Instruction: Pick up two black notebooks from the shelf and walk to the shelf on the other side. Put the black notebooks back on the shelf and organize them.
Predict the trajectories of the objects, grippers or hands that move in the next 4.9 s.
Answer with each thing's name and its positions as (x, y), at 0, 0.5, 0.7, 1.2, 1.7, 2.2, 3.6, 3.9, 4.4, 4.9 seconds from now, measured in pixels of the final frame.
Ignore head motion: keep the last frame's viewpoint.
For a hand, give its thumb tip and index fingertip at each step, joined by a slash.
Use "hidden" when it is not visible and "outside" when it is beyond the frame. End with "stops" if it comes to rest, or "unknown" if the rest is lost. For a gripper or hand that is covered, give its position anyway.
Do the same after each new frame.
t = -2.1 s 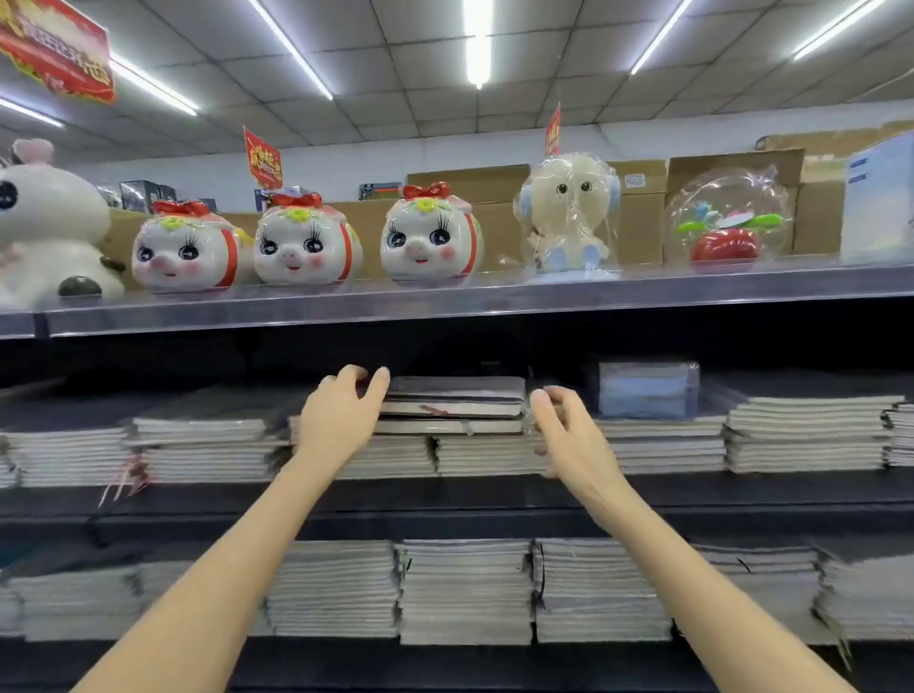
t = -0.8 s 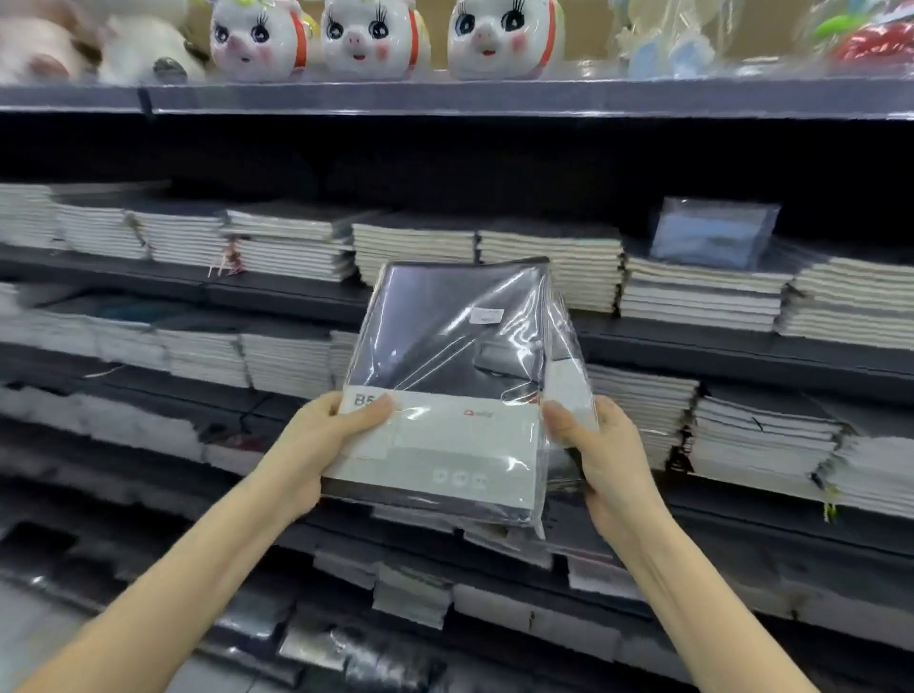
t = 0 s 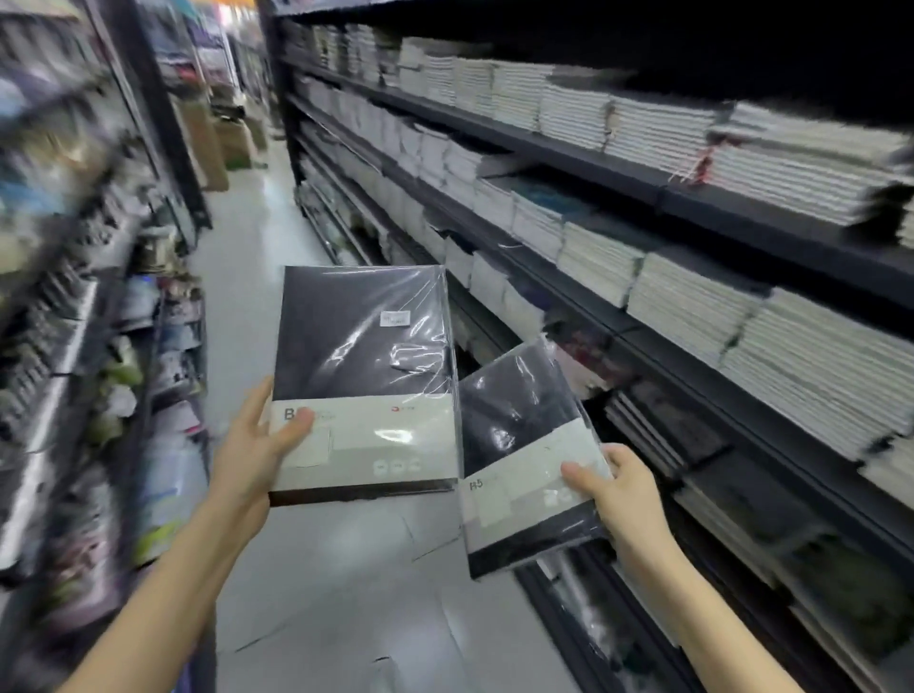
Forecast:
black B5 notebook with pale band and price sticker: (366, 383) (287, 278) (292, 260) (264, 216) (239, 169) (234, 128) (255, 53) (269, 55) (279, 53) (276, 42)
black B5 notebook with pale band: (531, 457) (411, 342) (401, 309) (361, 245) (317, 200) (295, 161) (285, 56) (292, 60) (317, 67) (279, 47)
left hand: (311, 409)/(279, 367) (265, 301)/(245, 271) (275, 281)/(257, 257) (251, 230)/(231, 213) (230, 181)/(217, 166) (227, 137)/(219, 124) (252, 63)/(246, 53) (267, 62)/(266, 54) (282, 60)/(286, 53) (289, 52)/(292, 51)
right hand: (564, 467)/(576, 461) (425, 331)/(434, 327) (410, 297)/(418, 294) (365, 233)/(370, 233) (322, 192)/(328, 192) (299, 154)/(305, 154) (293, 56)/(293, 56) (296, 58)/(297, 58) (314, 60)/(320, 64) (277, 45)/(285, 43)

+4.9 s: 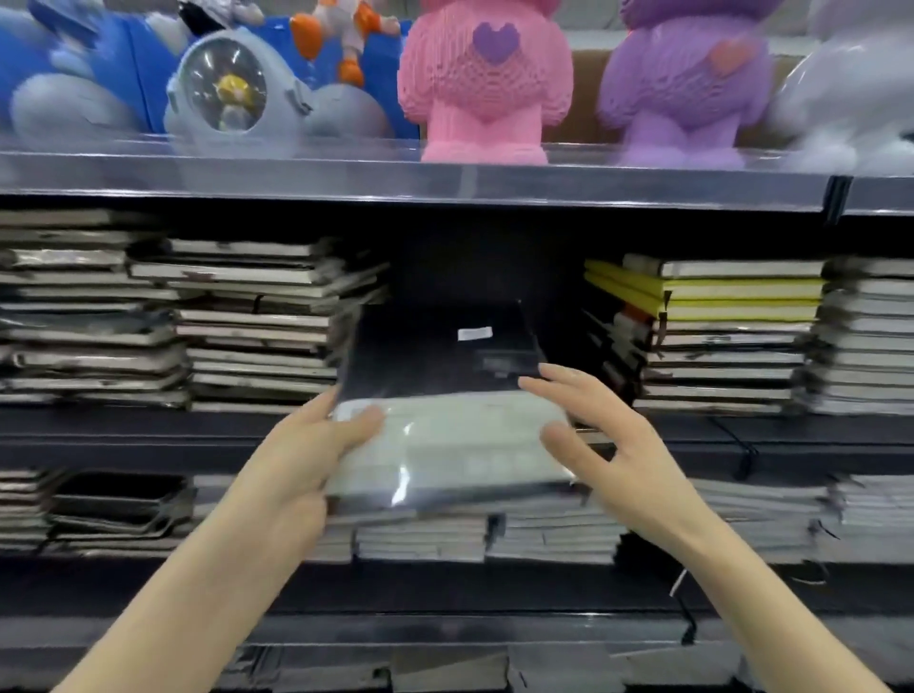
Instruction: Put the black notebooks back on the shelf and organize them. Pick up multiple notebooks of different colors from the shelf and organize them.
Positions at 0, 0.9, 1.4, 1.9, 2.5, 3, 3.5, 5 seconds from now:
black B5 notebook with pale band and price sticker: (446, 407) (534, 377) (533, 360) (526, 358) (528, 355) (524, 357) (509, 382) (509, 382)
black B5 notebook with pale band: (588, 440) (541, 430) (533, 404) (530, 400) (530, 398) (521, 399) (514, 406) (514, 406)
black B5 notebook with pale band and price sticker: (228, 272) (228, 272) (228, 272) (228, 272) (228, 272) (228, 272) (228, 272) (249, 398)
wrapped brown and navy notebook: (243, 247) (243, 247) (243, 247) (243, 247) (243, 247) (243, 247) (243, 247) (384, 403)
left hand: (386, 414)/(389, 395) (506, 424)/(479, 378) (498, 403)/(484, 363) (497, 398)/(476, 367) (495, 391)/(475, 360) (483, 384)/(464, 355) (221, 296)/(195, 281) (241, 417)/(279, 395)
right hand: (539, 431)/(514, 378) (581, 409)/(564, 388) (561, 405)/(551, 372) (558, 398)/(549, 369) (550, 395)/(544, 355) (549, 398)/(543, 354) (314, 242)/(347, 239) (455, 407)/(445, 397)

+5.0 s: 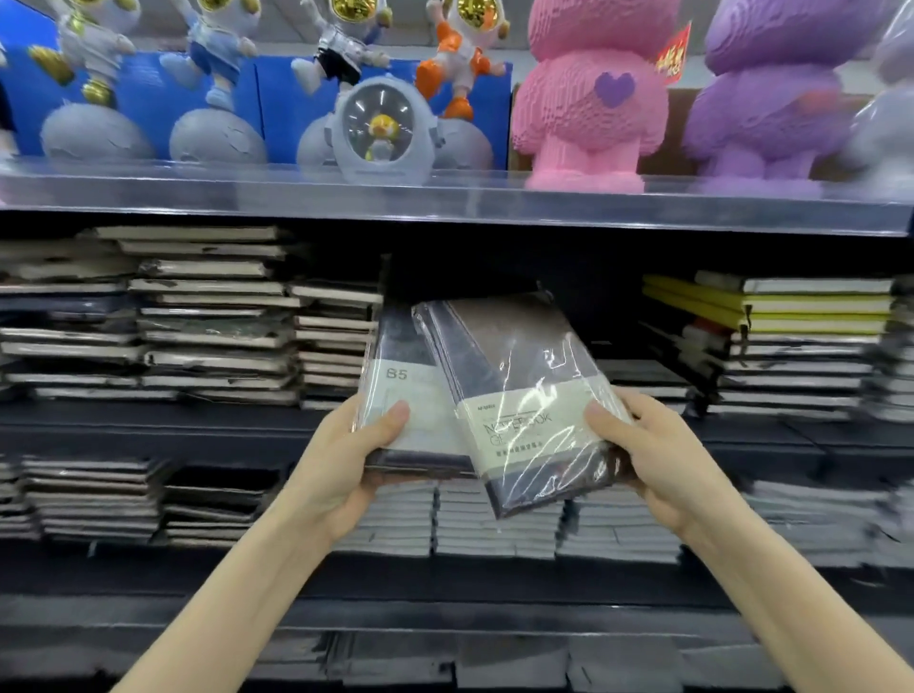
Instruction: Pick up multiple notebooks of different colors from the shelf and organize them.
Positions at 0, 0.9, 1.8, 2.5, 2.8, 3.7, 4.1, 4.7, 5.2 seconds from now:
black B5 notebook with pale band and price sticker: (411, 393) (604, 371) (595, 360) (617, 374) stops
wrapped brown and navy notebook: (521, 400) (819, 418) (781, 417) (363, 414) (279, 405) (303, 403) (301, 413) (256, 417) (257, 424)
black notebook with gray band: hidden (426, 291) (426, 291) (426, 291) (379, 293) (588, 348) (615, 347) stops
tan notebook with brown leather patches: hidden hidden hidden hidden hidden (400, 297) (400, 297) (400, 297) (355, 297)
left hand: (412, 409)/(425, 392) (573, 373)/(571, 374) (590, 367)/(550, 339) (331, 383)/(315, 357) (244, 375)/(228, 349) (276, 376)/(263, 336) (274, 383)/(266, 351) (227, 388)/(216, 349) (221, 392)/(214, 364)
right hand: (581, 405)/(568, 396) (884, 421)/(863, 414) (834, 416)/(810, 407) (471, 296)/(473, 325) (411, 301)/(419, 310) (652, 346)/(667, 355) (496, 360)/(522, 350) (361, 311)/(385, 288) (365, 317)/(385, 291)

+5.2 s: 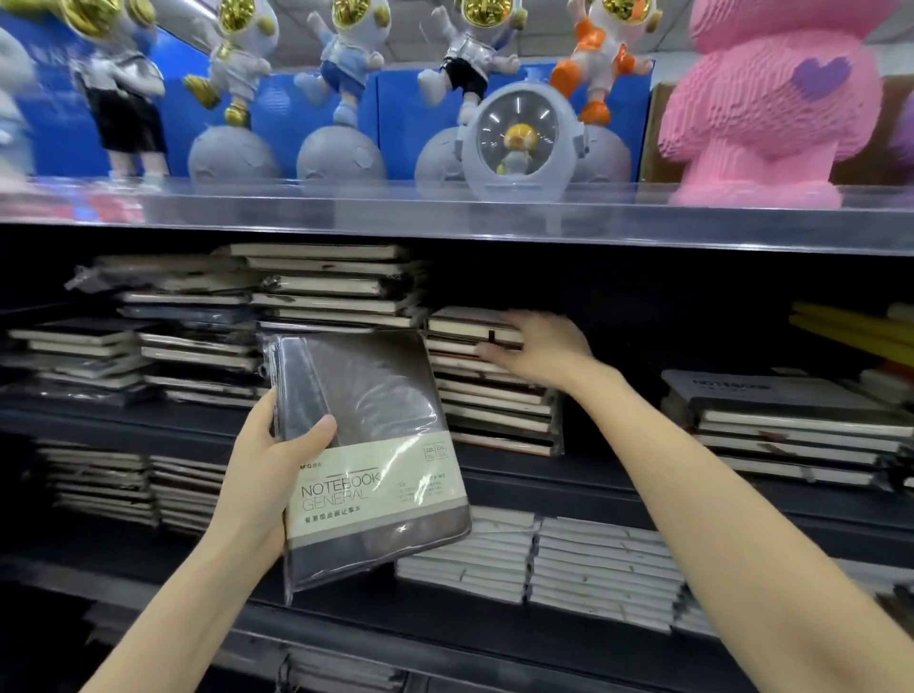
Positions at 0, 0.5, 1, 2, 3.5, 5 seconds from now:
wrapped brown and navy notebook: (368, 454) (393, 481) (402, 519) (265, 463) (304, 413) (336, 391)
tan notebook with brown leather patches: (478, 324) (533, 352) (508, 451) (372, 523) (429, 473) (450, 446)
dark notebook with gray band: hidden hidden hidden (499, 348) (792, 403) (792, 403)
black notebook with red-edged label: hidden hidden hidden hidden (523, 357) (853, 384)
left hand: (337, 419)/(330, 388) (353, 434)/(353, 422) (386, 416)/(386, 435) (356, 491)/(325, 430) (387, 440)/(359, 394) (405, 420)/(379, 383)
right hand: (476, 342)/(494, 312) (580, 323)/(601, 340) (582, 450)/(559, 432) (557, 347)/(562, 365) (583, 339)/(607, 346) (665, 367)/(680, 354)

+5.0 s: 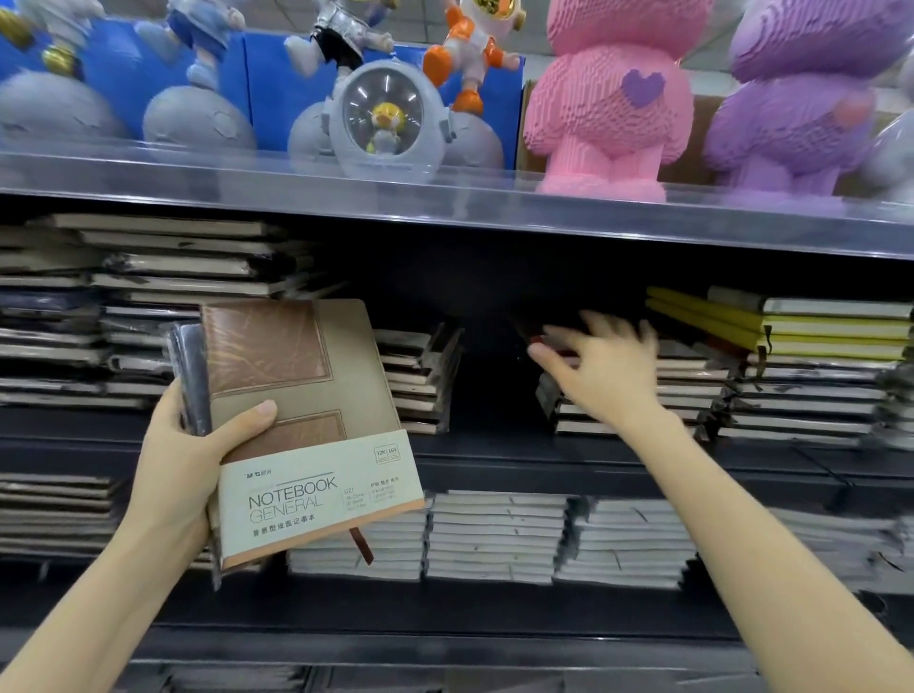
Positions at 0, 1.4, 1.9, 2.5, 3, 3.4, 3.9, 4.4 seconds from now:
wrapped brown and navy notebook: (190, 379) (82, 470) (122, 478) (125, 450) (122, 440) (111, 440) (142, 431) (164, 424)
tan notebook with brown leather patches: (307, 426) (243, 498) (256, 574) (257, 626) (237, 631) (223, 633) (247, 607) (254, 598)
black notebook with red-edged label: (671, 351) (619, 351) stops
wrapped brown and navy notebook: (407, 340) (403, 365) (304, 460) (264, 479) (252, 482) (240, 485) (258, 469) (268, 463)
dark red notebook with white band: hidden hidden (371, 353) (373, 351) (403, 362) (418, 350) (562, 333) (636, 342)
left hand: (274, 406)/(245, 369) (191, 486)/(181, 460) (209, 440)/(212, 463) (234, 477)/(178, 410) (214, 468)/(153, 401) (208, 482)/(154, 406) (229, 460)/(200, 427) (232, 443)/(207, 406)
right hand: (534, 344)/(550, 332) (449, 366)/(451, 373) (375, 457)/(353, 439) (393, 355)/(427, 364) (438, 368)/(458, 366) (452, 362)/(467, 338) (612, 332)/(633, 310) (530, 350)/(535, 337)

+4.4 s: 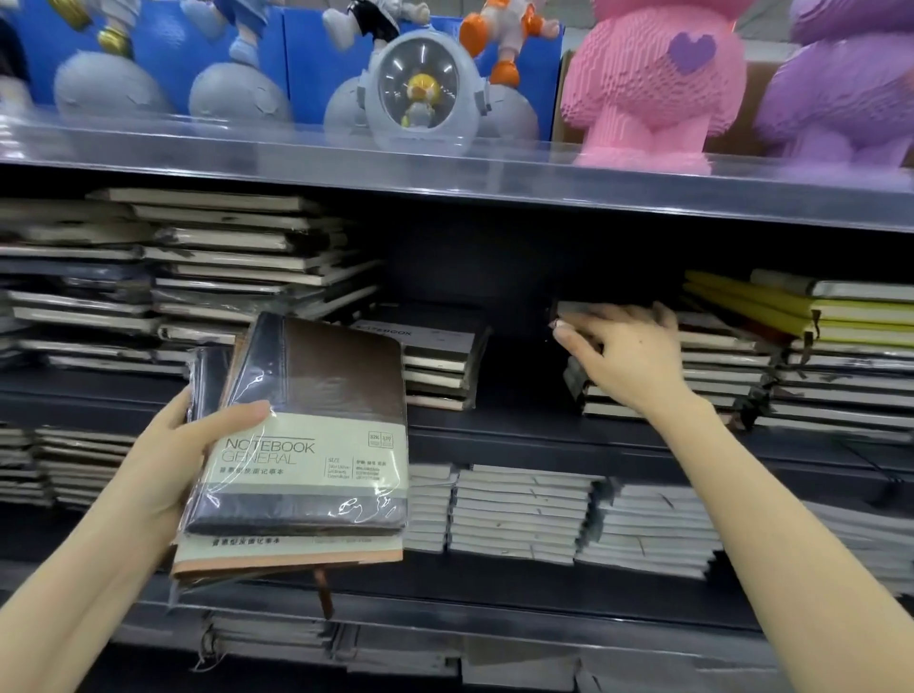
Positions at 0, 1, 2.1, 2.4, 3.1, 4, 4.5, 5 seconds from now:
wrapped brown and navy notebook: (210, 386) (106, 400) (118, 399) (179, 393) (177, 398) (19, 398) (71, 401) (119, 390)
tan notebook with brown leather patches: (290, 550) (208, 571) (229, 574) (284, 568) (287, 575) (168, 581) (206, 586) (247, 577)
wrapped brown and navy notebook: (304, 426) (226, 437) (244, 430) (295, 425) (296, 430) (179, 430) (218, 430) (256, 427)
dark red notebook with white band: (671, 323) (638, 326) stops
green notebook with gray band: (426, 334) (408, 336) (451, 340) (578, 319) (616, 306) (643, 307) stops
black notebook with red-edged label: hidden hidden hidden (438, 365) (438, 365) (415, 375) (428, 354) (531, 326)
left hand: (271, 406)/(248, 371) (183, 425)/(155, 380) (189, 431)/(187, 388) (253, 422)/(245, 378) (251, 432)/(246, 386) (113, 436)/(107, 383) (157, 434)/(144, 383) (204, 426)/(194, 378)
right hand: (560, 329)/(565, 317) (472, 358)/(472, 342) (536, 347)/(526, 338) (665, 329)/(664, 325) (604, 315)/(614, 319) (464, 368)/(506, 365) (481, 366)/(509, 326) (622, 325)/(634, 311)

